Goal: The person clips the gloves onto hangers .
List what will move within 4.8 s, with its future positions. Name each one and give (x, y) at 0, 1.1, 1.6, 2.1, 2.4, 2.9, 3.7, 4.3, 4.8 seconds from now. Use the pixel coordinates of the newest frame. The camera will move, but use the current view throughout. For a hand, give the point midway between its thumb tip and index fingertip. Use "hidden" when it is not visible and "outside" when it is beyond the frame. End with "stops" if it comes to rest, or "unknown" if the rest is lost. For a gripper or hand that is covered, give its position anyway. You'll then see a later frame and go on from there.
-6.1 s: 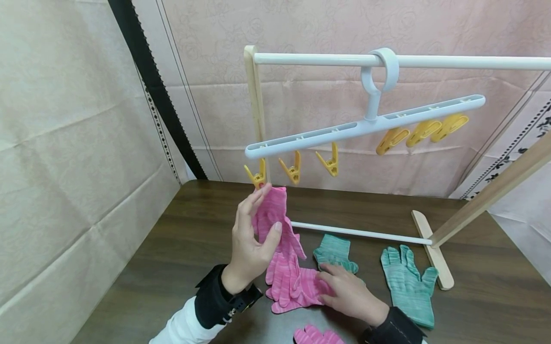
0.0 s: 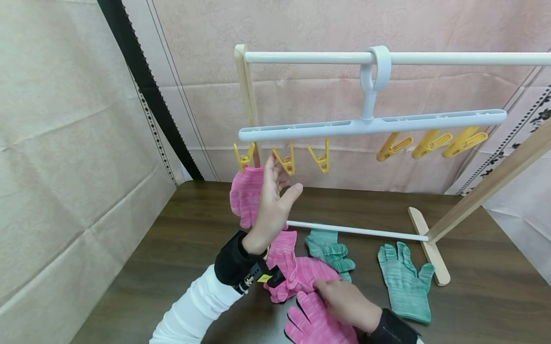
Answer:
pink knit glove: (320, 325) (334, 320) (340, 315) (343, 311) (345, 309) (345, 309) (350, 304) (354, 301) (359, 289)
right hand: (319, 298) (323, 280) (328, 276) (332, 294) (337, 287) (355, 293) (362, 304) (374, 294) (380, 263)

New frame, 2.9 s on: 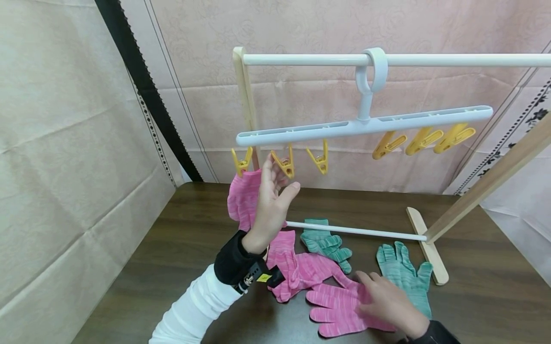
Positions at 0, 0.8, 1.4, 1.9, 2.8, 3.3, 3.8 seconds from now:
pink knit glove: (346, 308) (349, 304) (353, 301) (358, 289) (364, 277) stops
right hand: (354, 293) (361, 303) (373, 293) (379, 263) (375, 252) stops

